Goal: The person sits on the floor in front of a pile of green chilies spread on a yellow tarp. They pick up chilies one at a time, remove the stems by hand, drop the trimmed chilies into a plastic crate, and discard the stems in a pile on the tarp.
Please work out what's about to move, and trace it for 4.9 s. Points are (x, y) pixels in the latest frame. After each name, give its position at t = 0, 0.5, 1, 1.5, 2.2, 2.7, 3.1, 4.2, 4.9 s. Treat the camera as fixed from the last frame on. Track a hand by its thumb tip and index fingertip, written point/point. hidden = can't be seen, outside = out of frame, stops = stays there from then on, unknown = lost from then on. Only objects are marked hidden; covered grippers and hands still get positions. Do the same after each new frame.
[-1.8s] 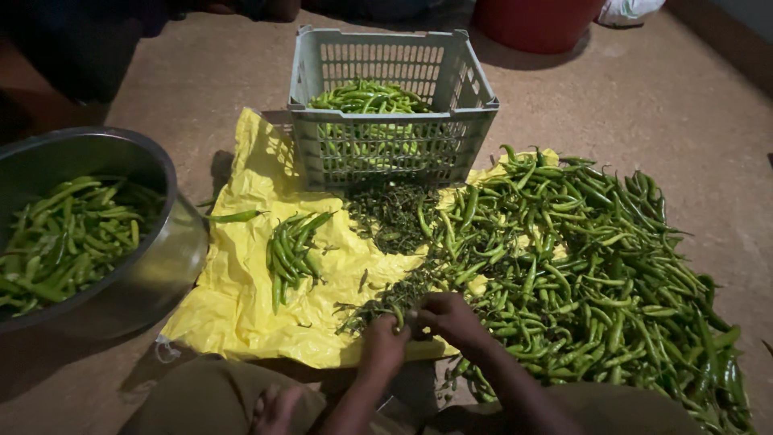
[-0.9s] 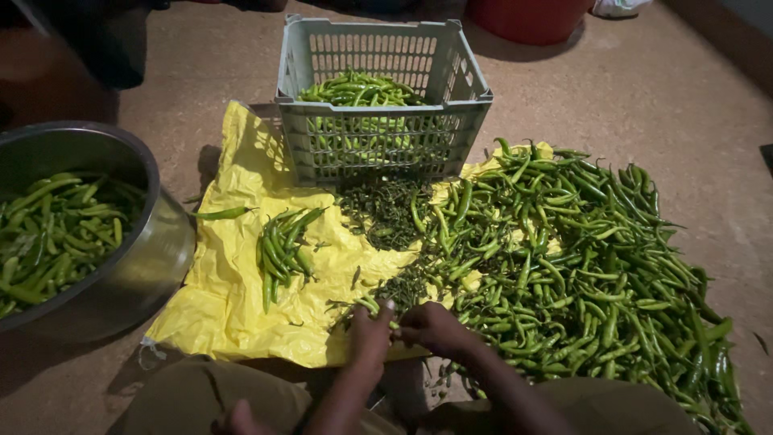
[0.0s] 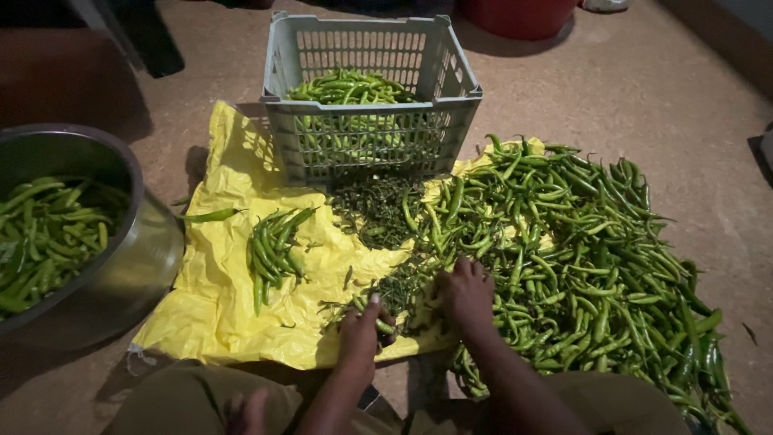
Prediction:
bunch of small green chilies: (366, 311) (373, 302) (403, 308) (404, 304) (397, 303) (404, 306) (395, 305) (322, 299) (372, 296)
left hand: (376, 299)/(380, 316) (387, 298)/(394, 289) (413, 314)/(413, 320) (411, 311)/(407, 320) (415, 313)/(409, 305) (420, 317)/(412, 319) (413, 319)/(400, 319) (340, 286)/(340, 291) (393, 300)/(388, 302)
right hand: (446, 295)/(439, 280) (430, 284)/(434, 282) (416, 301)/(416, 304) (418, 298)/(421, 299) (438, 315)/(448, 313) (432, 290)/(435, 292) (428, 323)/(444, 315) (472, 298)/(480, 298) (441, 301)/(451, 299)

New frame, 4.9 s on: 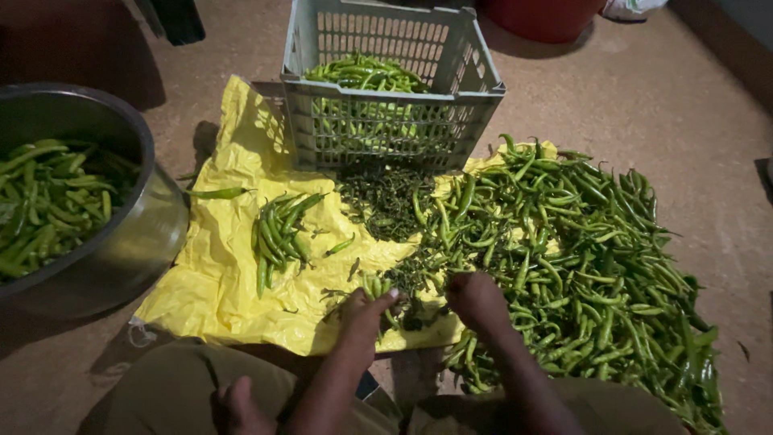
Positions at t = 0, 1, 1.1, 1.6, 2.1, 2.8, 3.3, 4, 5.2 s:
left hand: (397, 293)/(391, 294) (396, 297)/(387, 296) (395, 297)/(388, 295) (400, 300)/(392, 300) (404, 300)/(390, 294) (391, 288)/(388, 293) (405, 296)/(389, 291) (395, 310)/(382, 303) (401, 295)/(385, 295)
right hand: (444, 297)/(454, 296) (433, 296)/(434, 278) (429, 300)/(429, 290) (400, 320)/(402, 316) (420, 293)/(416, 307) (522, 265)/(515, 258) (444, 297)/(440, 294) (406, 319)/(419, 313) (405, 298)/(412, 300)

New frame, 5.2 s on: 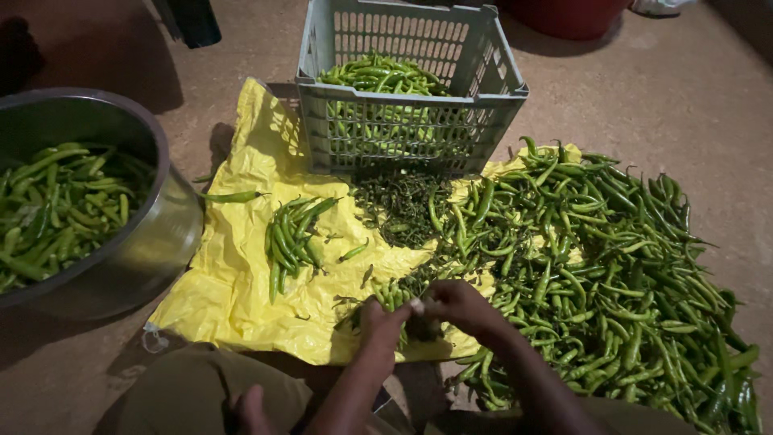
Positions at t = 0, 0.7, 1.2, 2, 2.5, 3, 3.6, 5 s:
bunch of small green chilies: (393, 298) (400, 298) (409, 306) (376, 295) (372, 293) (384, 293) (372, 301) (382, 311)
left hand: (415, 303)/(399, 302) (422, 306)/(416, 308) (428, 312)/(426, 317) (399, 293)/(392, 294) (394, 292)/(387, 283) (399, 290)/(387, 279) (373, 276)/(377, 271) (373, 288)/(383, 286)
right hand: (419, 307)/(426, 309) (432, 299)/(430, 302) (433, 298)/(439, 299) (431, 297)/(435, 303) (437, 291)/(440, 295) (438, 282)/(443, 284) (445, 268)/(445, 274) (422, 315)/(421, 290)

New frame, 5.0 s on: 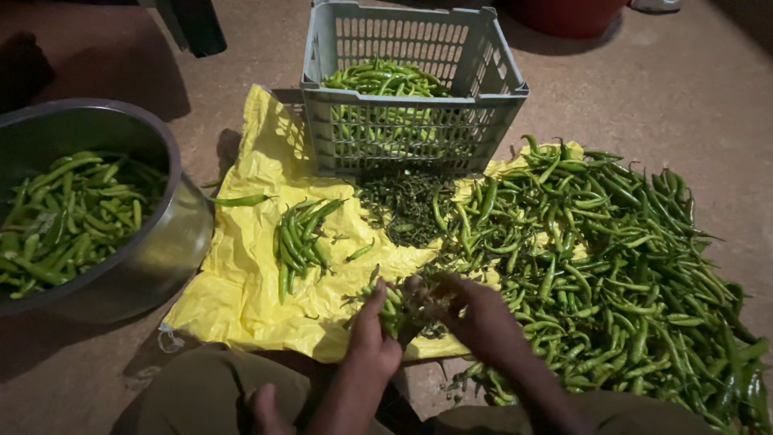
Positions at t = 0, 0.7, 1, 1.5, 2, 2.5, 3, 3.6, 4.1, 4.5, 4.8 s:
bunch of small green chilies: (389, 309) (86, 193) hidden hidden hidden hidden hidden hidden hidden hidden hidden
large heap of green chilies: (606, 272) (606, 272) (603, 277) (602, 275) (600, 278) (603, 277) (591, 279) (591, 276) (594, 276) (585, 273) (586, 274)
left hand: (380, 287)/(390, 285) (42, 150)/(76, 145) (249, 235)/(266, 222) (422, 344)/(408, 322) (432, 388)/(432, 356) (439, 388)/(431, 353) (443, 393)/(434, 356) (445, 394)/(433, 357) (444, 391)/(434, 351) (448, 393)/(434, 353) (448, 392)/(436, 363)
right hand: (429, 312)/(427, 287) (528, 309)/(533, 279) (500, 346)/(510, 296) (522, 318)/(548, 274) (522, 315)/(550, 265) (567, 264)/(608, 254) (676, 266)/(687, 269) (614, 305)/(629, 320) (610, 248)/(606, 257) (621, 250)/(609, 260) (572, 269)/(582, 294)

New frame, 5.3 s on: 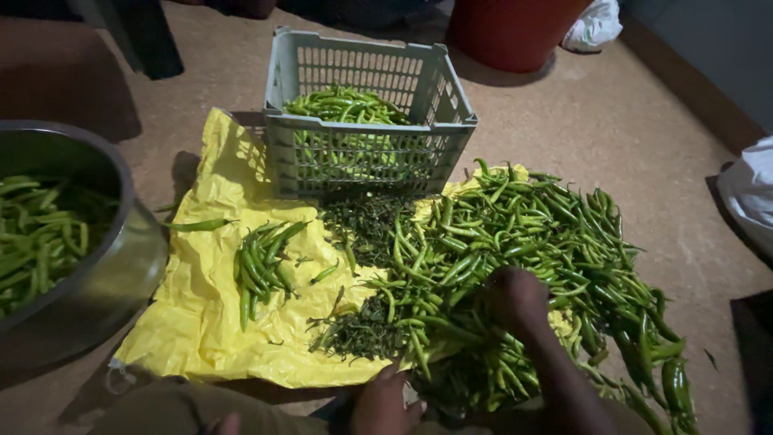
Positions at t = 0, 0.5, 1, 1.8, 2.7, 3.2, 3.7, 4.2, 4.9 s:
long dark green chili: hidden hidden (342, 337) (328, 337) (342, 334) (258, 272) (250, 277) stops
bunch of thick green chilies: hidden hidden (347, 320) (355, 321) (388, 288) (385, 296) (384, 342) (379, 343) (376, 334)
left hand: (421, 407)/(408, 376) (382, 346)/(380, 331) (363, 331)/(377, 314) (358, 323)/(354, 312) (347, 328)/(341, 311) (336, 309)/(259, 287) (371, 348)/(382, 334) (373, 360)/(369, 347) (388, 339)/(374, 321)
right hand: (487, 290)/(489, 280) (464, 301)/(470, 286) (389, 352)/(387, 338) (396, 331)/(400, 348) (415, 304)/(412, 325) (410, 313)/(412, 334) (394, 342)/(395, 349) (414, 322)/(414, 311) (461, 274)/(460, 261)

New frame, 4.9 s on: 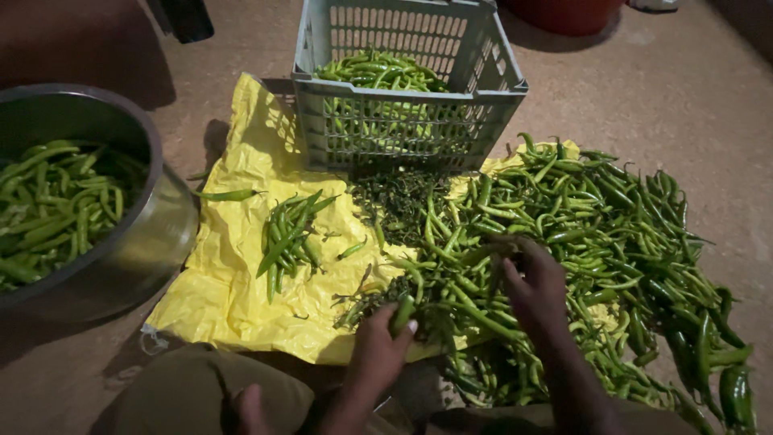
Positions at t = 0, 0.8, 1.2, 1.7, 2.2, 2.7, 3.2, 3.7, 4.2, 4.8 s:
bunch of thick green chilies: (402, 315) (411, 326) (406, 327) (401, 335) (398, 330) (395, 327) (412, 333) (407, 328) (403, 332) (400, 329)
left hand: (414, 321)/(401, 302) (423, 331)/(420, 333) (417, 330)/(411, 320) (414, 343)/(413, 334) (418, 335)/(410, 333) (413, 332)/(405, 323) (431, 331)/(429, 317) (418, 330)/(416, 326) (416, 331)/(415, 330) (415, 332)/(403, 328)
right hand: (497, 260)/(497, 245) (444, 294)/(451, 288) (427, 305)/(425, 318) (418, 316)/(422, 318) (494, 251)/(519, 227) (492, 258)/(492, 251) (433, 307)/(434, 298) (428, 306)/(434, 312) (419, 305)/(419, 313) (418, 291)/(425, 304)

